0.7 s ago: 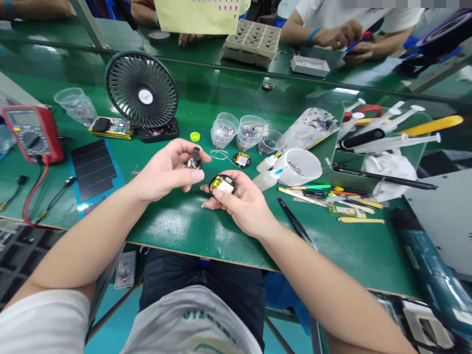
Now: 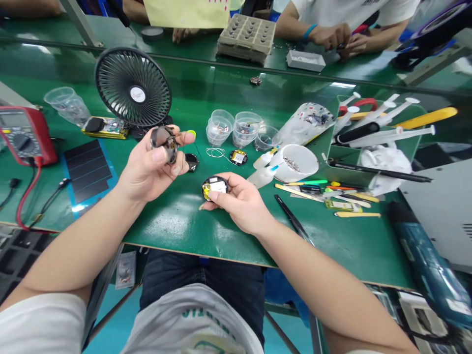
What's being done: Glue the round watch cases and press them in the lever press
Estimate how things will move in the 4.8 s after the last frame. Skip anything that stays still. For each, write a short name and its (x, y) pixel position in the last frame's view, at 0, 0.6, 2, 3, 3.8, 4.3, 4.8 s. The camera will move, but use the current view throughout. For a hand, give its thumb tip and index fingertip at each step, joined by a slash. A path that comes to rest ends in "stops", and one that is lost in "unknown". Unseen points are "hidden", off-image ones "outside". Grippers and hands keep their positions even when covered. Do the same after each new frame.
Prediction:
round watch body with yellow battery: (215, 188) (206, 208) (214, 193) (214, 191) (216, 180) stops
round black watch back cover: (164, 144) (140, 127) (194, 199) (194, 197) (195, 200) stops
left hand: (167, 147)/(178, 132) (134, 115)/(155, 113) (205, 161)/(198, 173) (178, 202)/(168, 214) (217, 176)/(196, 189) (219, 185)/(202, 192) (219, 199)/(204, 190)
right hand: (205, 193)/(210, 183) (197, 216)/(197, 210) (204, 195)/(212, 192) (205, 192)/(213, 189) (220, 179)/(216, 185) (219, 180)/(214, 178) (220, 180)/(223, 182)

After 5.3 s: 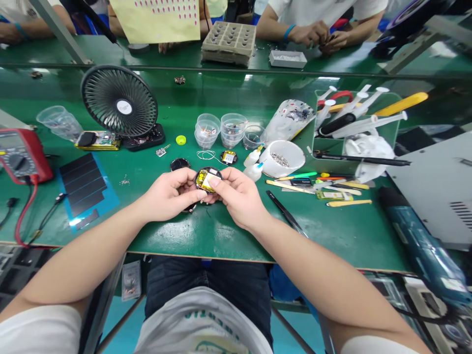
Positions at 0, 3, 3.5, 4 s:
round watch body with yellow battery: (208, 180) (184, 210) (187, 201) (100, 205)
round black watch back cover: (190, 206) (184, 207) (187, 199) (98, 202)
left hand: (208, 193)/(200, 190) (172, 218)/(162, 196) (192, 209)/(183, 180) (102, 210)/(110, 189)

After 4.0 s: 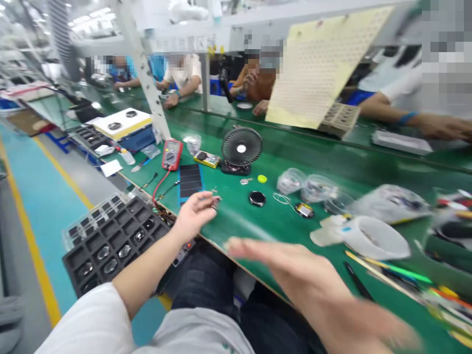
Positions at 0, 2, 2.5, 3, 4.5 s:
round watch body with yellow battery: (215, 204) hidden hidden (117, 122) hidden
round black watch back cover: (215, 202) hidden hidden (117, 121) hidden
round black watch case: (131, 114) hidden (147, 105) (240, 239) (259, 260)
glue bottle with blue nozzle: (328, 235) hidden hidden hidden (303, 304)
left hand: (212, 207)/(213, 196) (144, 112)/(136, 112) (154, 106)/(149, 108) (243, 231)/(246, 225) (256, 271)/(265, 242)

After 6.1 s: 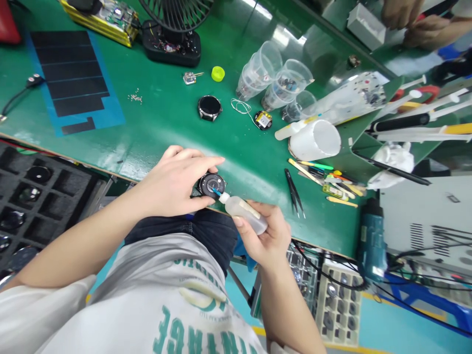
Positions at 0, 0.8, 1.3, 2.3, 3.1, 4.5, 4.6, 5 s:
glue bottle with blue nozzle: (245, 213) (272, 161) (253, 127) stops
black tweezers: (294, 193) (294, 193) (294, 193) (253, 201) (228, 199) stops
left hand: (208, 194)/(222, 164) (217, 204)/(221, 168) (212, 201)/(217, 179) (216, 200)/(219, 179) (217, 196)/(211, 182) stops
right hand: (233, 217)/(244, 204) (250, 163)/(273, 142) (320, 190)/(317, 183) (249, 208)/(242, 192) (229, 206)/(217, 191) stops

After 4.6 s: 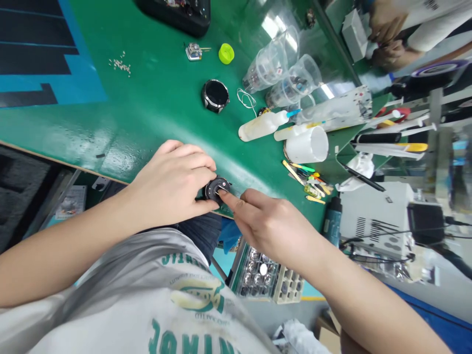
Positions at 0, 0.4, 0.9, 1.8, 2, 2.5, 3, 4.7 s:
black tweezers: (227, 199) (226, 199) (226, 198) (224, 199) (224, 198) (221, 194) (251, 186) (277, 188)
right hand: (234, 210)/(219, 191) (234, 211)/(218, 190) (239, 211)/(220, 192) (229, 213)/(217, 190) (227, 212)/(217, 190) (227, 207)/(216, 185) (247, 195)/(246, 171) (297, 288)/(293, 287)

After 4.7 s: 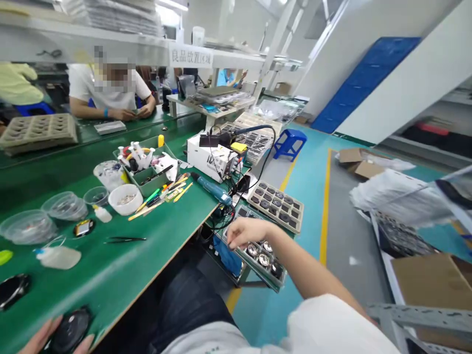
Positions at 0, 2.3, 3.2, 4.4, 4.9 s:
round black watch case: hidden (313, 218) (261, 224) (244, 224) (244, 224)
right hand: (222, 247)/(229, 245) (250, 221)/(240, 223) (245, 218)/(248, 219) (233, 221)/(234, 216) (232, 223)/(235, 218)

